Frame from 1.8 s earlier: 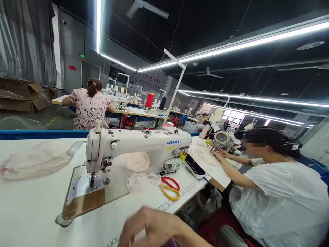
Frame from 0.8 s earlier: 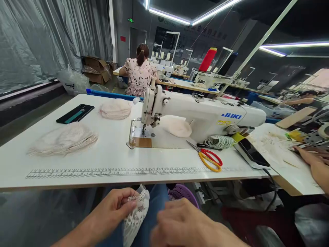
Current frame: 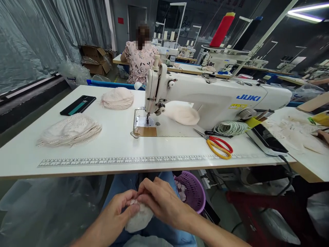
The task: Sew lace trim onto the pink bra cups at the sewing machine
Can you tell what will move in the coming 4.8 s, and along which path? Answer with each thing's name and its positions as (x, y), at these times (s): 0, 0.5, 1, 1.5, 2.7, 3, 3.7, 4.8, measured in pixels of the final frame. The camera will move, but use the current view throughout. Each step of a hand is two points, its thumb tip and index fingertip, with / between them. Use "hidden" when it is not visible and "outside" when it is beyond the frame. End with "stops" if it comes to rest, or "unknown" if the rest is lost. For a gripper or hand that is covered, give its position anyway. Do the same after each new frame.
pale pink lace cup piece with mesh: (140, 217) (145, 222) (145, 220) (146, 222) (144, 223) (147, 224) (147, 223) (149, 227)
pale pink lace cup piece: (135, 215) (139, 225) (137, 224) (140, 226) (137, 226) (141, 228) (141, 227) (143, 231)
left hand: (147, 203)/(145, 208) (143, 214)/(143, 228) (137, 222)/(137, 228) (143, 222)/(139, 232) (141, 221)/(129, 233) (142, 225)/(136, 235) (143, 227)/(137, 234) (146, 224)/(138, 236)
right hand: (142, 195)/(142, 194) (161, 208)/(147, 201) (150, 231)/(150, 225) (155, 241)/(153, 227) (153, 232)/(150, 227) (156, 231)/(151, 229) (155, 233)/(152, 231) (158, 237)/(154, 233)

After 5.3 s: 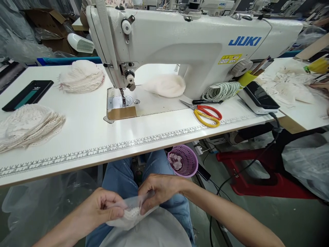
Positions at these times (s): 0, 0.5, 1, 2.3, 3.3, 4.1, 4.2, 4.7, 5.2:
pale pink lace cup piece with mesh: (131, 213) (132, 208) (131, 207) (137, 220) (137, 212) (135, 212) (134, 212) (131, 212) (128, 211)
pale pink lace cup piece: (129, 215) (129, 209) (127, 208) (131, 221) (129, 215) (128, 214) (129, 214) (127, 213) (125, 212)
left hand: (128, 209)/(128, 218) (129, 211)/(130, 213) (126, 210)/(128, 209) (130, 220)/(128, 225) (128, 218)/(131, 216) (128, 206)/(129, 214) (128, 206)/(129, 214) (126, 204)/(126, 213) (125, 201)/(125, 211)
right hand: (144, 217)/(140, 213) (140, 214)/(141, 209) (138, 216)/(141, 209) (143, 221)/(142, 220) (140, 216)/(143, 214) (142, 214)/(142, 212) (142, 215)/(142, 212) (142, 209)/(142, 210) (143, 209)/(140, 208)

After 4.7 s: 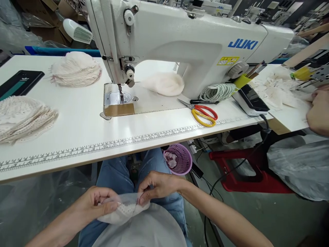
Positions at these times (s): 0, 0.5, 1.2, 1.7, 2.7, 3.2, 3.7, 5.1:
pale pink lace cup piece with mesh: (126, 209) (124, 208) (131, 168) (182, 112) stops
pale pink lace cup piece: (123, 211) (122, 210) (93, 189) (101, 130) (115, 134) (117, 133) (116, 132) (119, 132)
left hand: (123, 201)/(122, 210) (122, 199)/(121, 208) (107, 165)/(97, 182) (79, 102)/(81, 114) (98, 149)/(115, 149) (97, 147)/(113, 148) (105, 145)/(110, 150) (107, 147)/(115, 148)
right hand: (140, 206)/(138, 207) (140, 206)/(137, 205) (154, 144)/(152, 154) (116, 137)/(116, 120) (122, 137)/(125, 139) (133, 121)/(129, 128) (123, 163)/(119, 158) (131, 168)/(143, 151)

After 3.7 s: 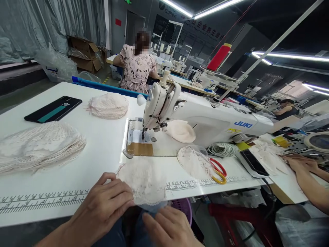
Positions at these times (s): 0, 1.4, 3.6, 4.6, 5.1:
pale pink lace cup piece: (143, 180) (145, 180) hidden (142, 175) (139, 164)
right hand: (148, 225)/(140, 214) (163, 238)/(167, 210) unknown

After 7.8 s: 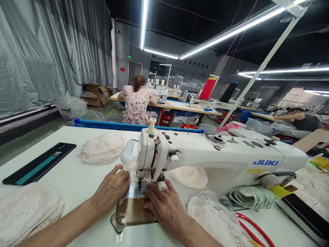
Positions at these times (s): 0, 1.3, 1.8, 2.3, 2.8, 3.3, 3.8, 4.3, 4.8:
pale pink lace cup piece with mesh: (212, 218) (212, 218) (198, 230) outside hidden hidden hidden hidden hidden

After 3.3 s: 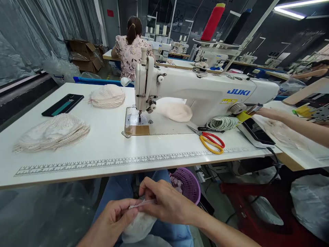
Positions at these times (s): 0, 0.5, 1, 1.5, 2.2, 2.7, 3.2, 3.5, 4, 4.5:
pale pink lace cup piece with mesh: (140, 223) (133, 232) (128, 231) (134, 236) (136, 241) (132, 235) (133, 233) stops
pale pink lace cup piece: (135, 224) (133, 231) (128, 230) (135, 234) (137, 240) (134, 234) (134, 232) stops
left hand: (142, 208)/(149, 206) (133, 219)/(139, 220) (132, 236)/(133, 235) (134, 232)/(128, 243) (137, 234)/(131, 246) (135, 228)/(121, 238) (136, 224)/(123, 235) (137, 229)/(122, 236) (137, 229)/(124, 236) (138, 226)/(126, 234)
right hand: (142, 210)/(142, 197) (151, 226)/(143, 203) (144, 239)/(145, 230) (153, 241)/(152, 229) (155, 242)/(149, 238) (149, 243)/(147, 231) (150, 228)/(147, 228) (150, 229)/(147, 226) stops

